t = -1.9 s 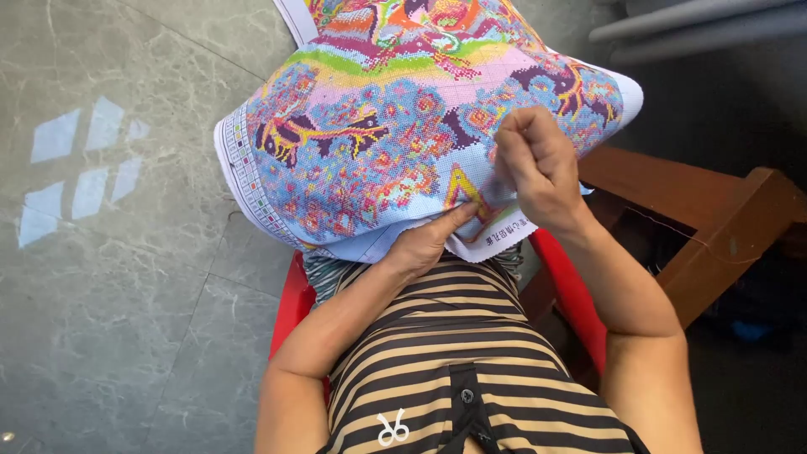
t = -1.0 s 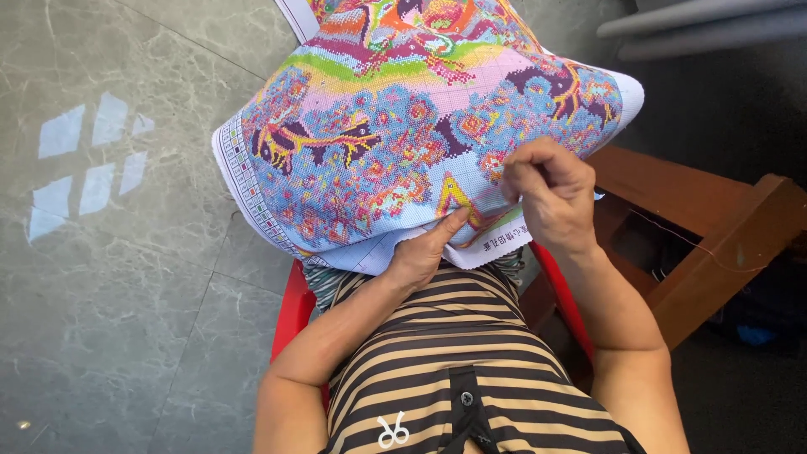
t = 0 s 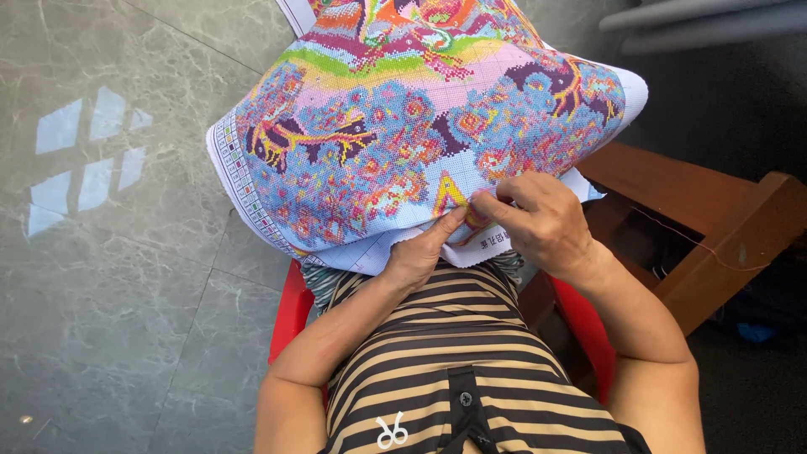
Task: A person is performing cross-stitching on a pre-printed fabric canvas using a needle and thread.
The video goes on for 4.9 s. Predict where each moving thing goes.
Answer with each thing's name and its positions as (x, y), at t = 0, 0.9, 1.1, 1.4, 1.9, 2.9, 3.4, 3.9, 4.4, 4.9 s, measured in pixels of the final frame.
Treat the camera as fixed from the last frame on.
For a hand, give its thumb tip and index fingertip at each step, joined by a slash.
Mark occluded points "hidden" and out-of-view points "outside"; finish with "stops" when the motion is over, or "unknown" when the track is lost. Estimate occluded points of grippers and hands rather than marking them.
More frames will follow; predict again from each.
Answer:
needle with thread: (470, 204) (468, 209) (470, 205) (467, 203) (467, 201) (463, 188) (468, 220) (469, 219) (471, 217) (464, 209)
left hand: (464, 209)/(471, 187) (469, 209)/(476, 188) (468, 209)/(474, 186) (463, 203)/(476, 191) (465, 200)/(477, 186) (468, 204)/(478, 188) (468, 214)/(481, 219) (449, 209)/(442, 180) (453, 208)/(455, 178) (458, 213)/(460, 190)
right hand: (493, 198)/(475, 201) (481, 199)/(478, 205) (484, 195)/(477, 199) (483, 189)/(470, 200) (486, 192)/(472, 200) (469, 202)/(456, 197) (459, 249)/(455, 251) (452, 273)/(443, 271) (488, 213)/(481, 216) (481, 207)/(471, 211)

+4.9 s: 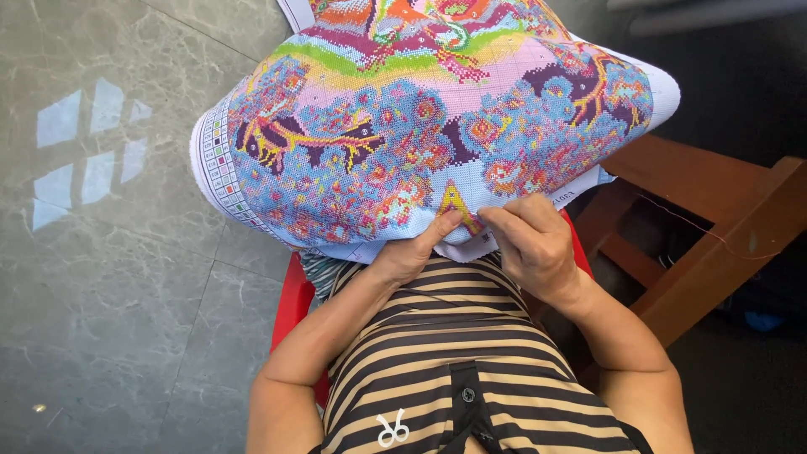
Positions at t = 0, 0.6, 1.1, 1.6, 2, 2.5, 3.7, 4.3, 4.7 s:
needle with thread: (474, 214) (473, 215) (480, 210) (478, 211) (479, 211) (476, 211) (469, 175) (491, 192) (477, 206)
left hand: (467, 216)/(468, 192) (471, 214)/(466, 184) (464, 205)/(479, 192) (470, 207)/(477, 185) (469, 206)/(476, 184) (467, 209)/(474, 185) (485, 206)/(480, 176) (469, 213)/(472, 188) (467, 208)/(471, 181)
right hand: (492, 213)/(481, 217) (493, 218)/(480, 218) (491, 209)/(485, 212) (487, 216)/(480, 216) (488, 212)/(480, 215) (484, 209)/(481, 211) (469, 171)/(470, 187) (502, 194)/(490, 194) (494, 201)/(484, 205)

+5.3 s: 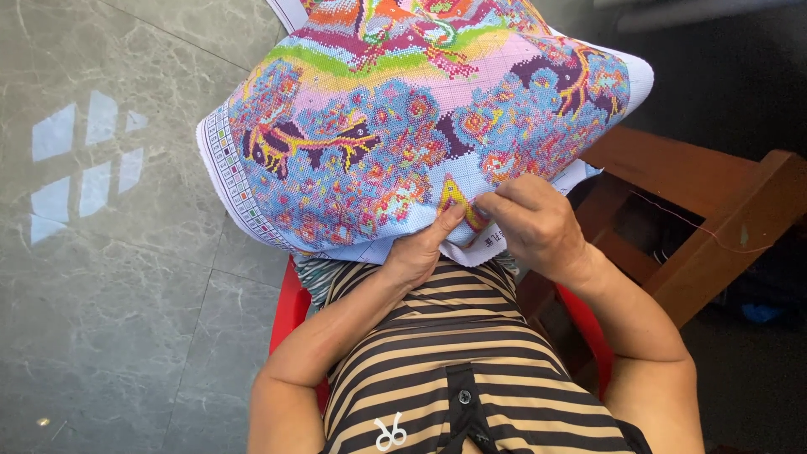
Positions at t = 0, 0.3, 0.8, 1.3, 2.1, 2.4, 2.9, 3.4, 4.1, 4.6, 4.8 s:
printed cross-stitch canvas: (416, 119) (416, 119) (418, 121) (417, 115) (418, 117) (414, 117) (417, 119) (417, 120) (404, 124) (414, 138) (430, 172)
needle with thread: (472, 206) (470, 206) (468, 209) (467, 196) (471, 217) (472, 226) (474, 207) (467, 212) hidden hidden hidden
left hand: (464, 205)/(468, 177) (460, 200)/(473, 181) (460, 205)/(477, 187) (464, 201)/(476, 181) (459, 214)/(464, 191) (460, 202)/(464, 175) (467, 207)/(473, 183) (473, 209)/(478, 185) (414, 206)/(419, 190) (425, 212)/(430, 222) (429, 262)/(447, 254)
right hand: (484, 201)/(477, 206) (477, 201)/(472, 204) (472, 207)/(473, 209) (469, 205)/(458, 202) (457, 268)/(450, 266) (493, 235)/(476, 236) (496, 205)/(481, 207) (493, 211)/(477, 215) (449, 186)/(454, 193) (441, 207)/(431, 195) (453, 250)/(421, 225)

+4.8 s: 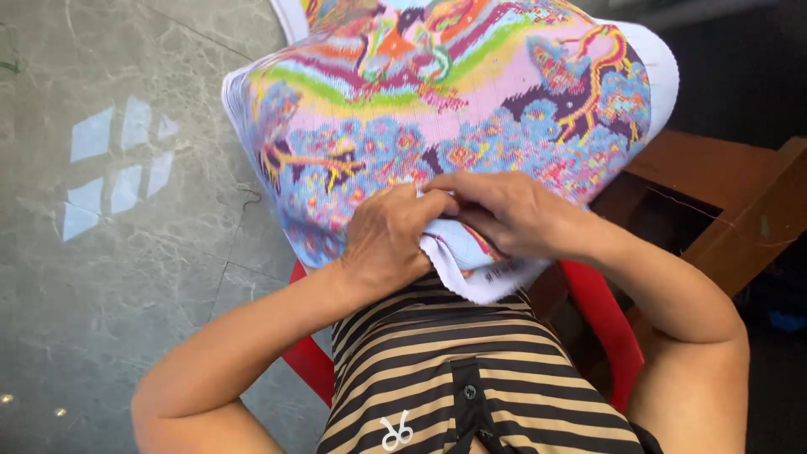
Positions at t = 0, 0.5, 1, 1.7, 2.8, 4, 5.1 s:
printed cross-stitch canvas: (435, 136) (446, 214) (448, 196) (420, 113) (412, 117) (414, 124) (415, 136)
needle with thread: hidden hidden hidden (435, 194) (477, 187) (451, 198) (460, 188)
left hand: (433, 227)/(450, 218) (451, 277)/(461, 267) (449, 283)/(424, 276) (438, 194)/(438, 185) (444, 189)/(445, 175) (447, 193)/(446, 182) (439, 195)/(447, 180)
right hand: (457, 215)/(425, 188) (471, 339)/(486, 336) (573, 235)/(577, 236) (452, 201)/(434, 203) (491, 183)/(479, 180) (457, 195)/(452, 192) (462, 185)/(465, 192)

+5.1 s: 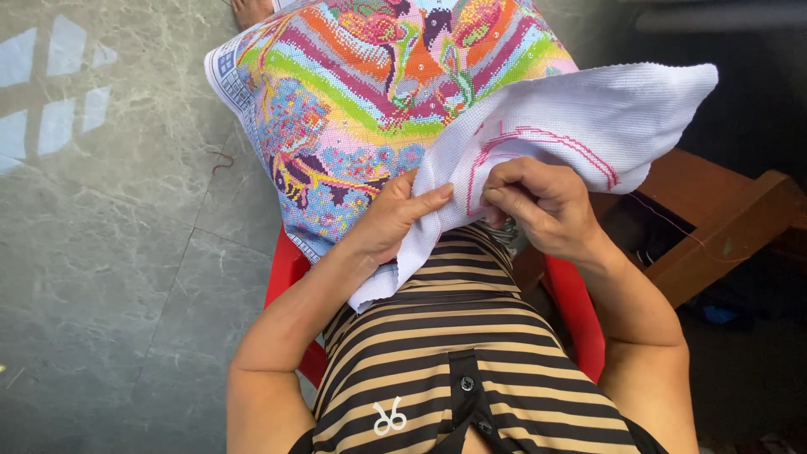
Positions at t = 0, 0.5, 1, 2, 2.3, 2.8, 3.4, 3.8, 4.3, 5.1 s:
printed cross-stitch canvas: (431, 126) (430, 127) (437, 124) (440, 121) (440, 122) (440, 124) (442, 125) (439, 126) (436, 131) (447, 163)
needle with thread: (483, 194) (481, 201) (489, 192) (492, 192) (491, 193) (490, 194) (469, 210) (473, 224) (490, 226) (492, 269)
left hand: (451, 192)/(459, 176) (454, 185)/(464, 174) (459, 180)/(470, 172) (459, 182)/(470, 175) (460, 181)/(470, 175) (460, 182)/(470, 174) (459, 179)/(469, 170) (461, 187)/(465, 176) (466, 193)/(469, 180) (454, 220)/(456, 207)
right hand: (485, 192)/(487, 199) (490, 205)/(484, 208) (501, 200)/(495, 200) (505, 200)/(500, 200) (500, 201)/(497, 200) (500, 204)/(496, 202) (482, 205)/(474, 214) (481, 219)/(467, 227) (500, 221)/(500, 225) (499, 270)/(491, 280)

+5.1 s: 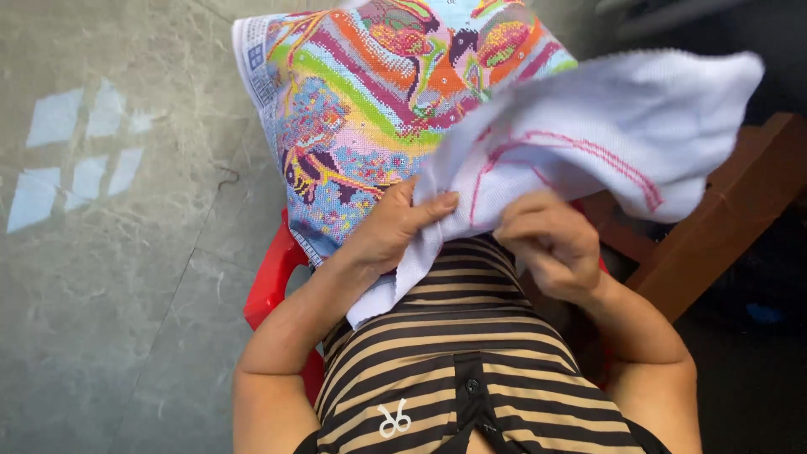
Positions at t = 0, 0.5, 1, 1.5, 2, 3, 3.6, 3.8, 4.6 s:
printed cross-stitch canvas: (448, 136) (444, 156) (459, 136) (461, 135) (460, 137) (452, 141) stops
needle with thread: (496, 235) (481, 266) (497, 236) (500, 231) (501, 229) (485, 222) (481, 222) stops
left hand: (455, 198)/(459, 188) (454, 228)/(454, 211) (460, 200)/(462, 181) (466, 203)/(467, 182) (462, 199)/(464, 181) (466, 202)/(469, 186) (468, 201)/(472, 187) (470, 202)/(475, 189) (477, 204)/(485, 191)
right hand: (505, 239)/(495, 244) (495, 264)/(488, 267) (506, 233)/(498, 238) (507, 227)/(500, 233) (512, 225)/(503, 232) (511, 216)/(490, 226) (525, 216)/(483, 226) (522, 214)/(483, 226) (518, 212)/(478, 232)

